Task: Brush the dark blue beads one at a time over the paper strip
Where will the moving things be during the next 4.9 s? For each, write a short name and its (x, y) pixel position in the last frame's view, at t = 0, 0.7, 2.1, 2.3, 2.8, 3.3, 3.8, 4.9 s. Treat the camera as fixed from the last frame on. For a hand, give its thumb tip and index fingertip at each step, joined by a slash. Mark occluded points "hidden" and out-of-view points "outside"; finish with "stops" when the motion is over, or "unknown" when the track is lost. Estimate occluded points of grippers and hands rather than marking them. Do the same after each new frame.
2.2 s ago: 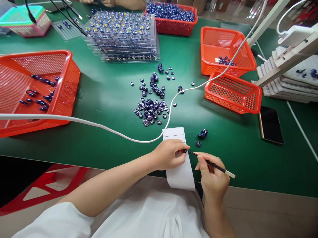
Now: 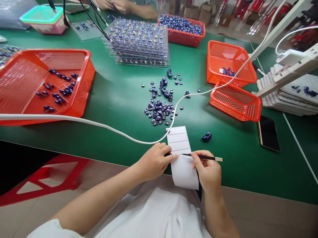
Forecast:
thin black brush tool with cream end: (203, 157) (203, 156) (220, 164) (218, 164) (217, 164) (216, 165) (218, 167) (216, 164)
white lined paper strip: (182, 159) (180, 157) (187, 165) stops
left hand: (169, 157)/(178, 157) (169, 157)/(177, 156) (194, 154)/(197, 149) stops
right hand: (193, 153)/(193, 155) (192, 153)/(194, 155) (211, 158)/(210, 158) (208, 159)/(208, 158) (207, 158)/(206, 157) (205, 160)/(205, 158) (208, 162)/(209, 160) (206, 159)/(205, 157)

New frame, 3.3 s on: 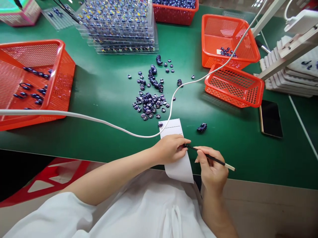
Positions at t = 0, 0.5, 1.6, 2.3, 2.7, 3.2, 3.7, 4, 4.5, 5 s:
thin black brush tool with cream end: (211, 157) (213, 160) (211, 157) (228, 161) (234, 162) (233, 162) (205, 153) (195, 147) stops
white lined paper strip: (177, 161) (177, 161) (177, 161) (177, 161) (177, 161) (177, 161) (175, 155) (174, 153) stops
left hand: (186, 148)/(191, 144) (186, 148)/(192, 143) (186, 149)/(192, 144) (159, 121)/(164, 110) (197, 134)/(201, 128) (190, 136)/(197, 134) (161, 146)/(170, 146) (160, 149)/(170, 149) stops
right hand: (200, 153)/(200, 151) (202, 155)/(203, 153) (200, 152)/(200, 150) (217, 155)/(217, 154) (227, 155)/(227, 155) (226, 154)/(224, 154) (194, 150)/(194, 148) (184, 144)/(186, 145) stops

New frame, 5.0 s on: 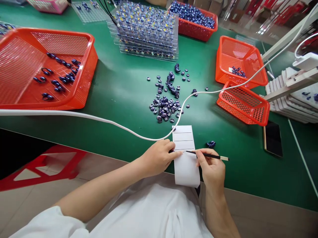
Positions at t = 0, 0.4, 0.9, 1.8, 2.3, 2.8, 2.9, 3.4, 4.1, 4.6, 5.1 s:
thin black brush tool with cream end: (208, 155) (207, 155) (227, 166) (224, 167) (221, 166) (220, 166) (220, 166) (222, 169) (222, 166) stops
white lined paper strip: (185, 156) (185, 157) (188, 164) stops
left hand: (173, 154)/(181, 153) (172, 154)/(182, 153) (179, 151)/(185, 150) (196, 156)/(197, 149) stops
right hand: (197, 152)/(198, 152) (198, 151)/(198, 152) (219, 159)/(218, 160) (213, 161)/(214, 160) (211, 159)/(210, 158) (210, 160)/(209, 158) (210, 161)/(209, 158) (211, 162)/(213, 160) (212, 160)/(211, 158) (214, 159)/(214, 159) (211, 159)/(211, 158)

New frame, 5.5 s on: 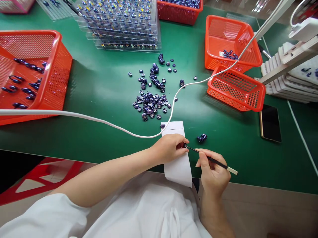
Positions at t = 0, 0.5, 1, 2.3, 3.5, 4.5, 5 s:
thin black brush tool with cream end: (212, 159) (211, 162) (212, 166) (216, 161) (221, 167) (204, 163) (205, 155)
white lined paper strip: (176, 161) (176, 161) (176, 161) (176, 161) (176, 161) (182, 158) (182, 159)
left hand: (186, 150)/(188, 145) (187, 150)/(188, 145) (186, 150)/(188, 145) (186, 146)/(189, 140) (199, 141)/(204, 136) (173, 141)/(178, 141) (178, 148)/(180, 150)
right hand: (202, 154)/(201, 152) (200, 156)/(200, 153) (200, 159)/(202, 156) (205, 154)/(205, 152) (211, 165)/(209, 164) (193, 161)/(191, 158) (194, 152)/(195, 152)

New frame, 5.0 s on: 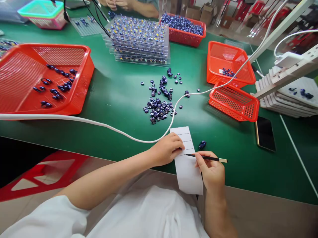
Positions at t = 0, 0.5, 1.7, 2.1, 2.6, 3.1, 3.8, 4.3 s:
thin black brush tool with cream end: (206, 157) (207, 158) (206, 158) (206, 158) (204, 157) (207, 159) (220, 163) (216, 163)
left hand: (182, 150)/(184, 152) (182, 149)/(185, 151) (181, 149)/(184, 152) (175, 157)/(179, 160) (175, 158)/(179, 161) (175, 157)/(180, 161) (190, 152)/(193, 147) (189, 154)/(186, 149)
right hand: (197, 154)/(197, 155) (198, 154)/(198, 155) (196, 155)/(197, 155) (196, 154)/(196, 156) (194, 154)/(194, 156) (198, 155)/(198, 156) (212, 156)/(211, 156) (206, 157)/(204, 156)

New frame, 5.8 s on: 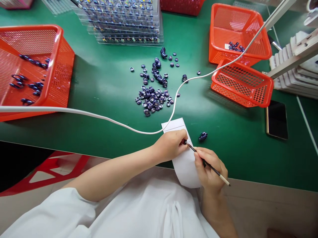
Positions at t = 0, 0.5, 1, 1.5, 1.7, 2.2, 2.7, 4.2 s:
thin black brush tool with cream end: (208, 163) (210, 160) (213, 157) (211, 156) (215, 157) (239, 162) (236, 161) (201, 153)
left hand: (186, 144)/(185, 143) (186, 145)/(186, 143) (186, 145)/(186, 143) (188, 146)/(186, 143) (188, 145)/(186, 142) (184, 134)/(187, 123) (196, 137)/(198, 133) (167, 151)/(173, 152)
right hand: (195, 156)/(196, 154) (199, 154)/(200, 151) (201, 151)/(201, 150) (201, 150)/(200, 148) (204, 150)/(204, 149) (234, 153)/(233, 155) (229, 152)/(228, 153) (190, 150)/(190, 151)

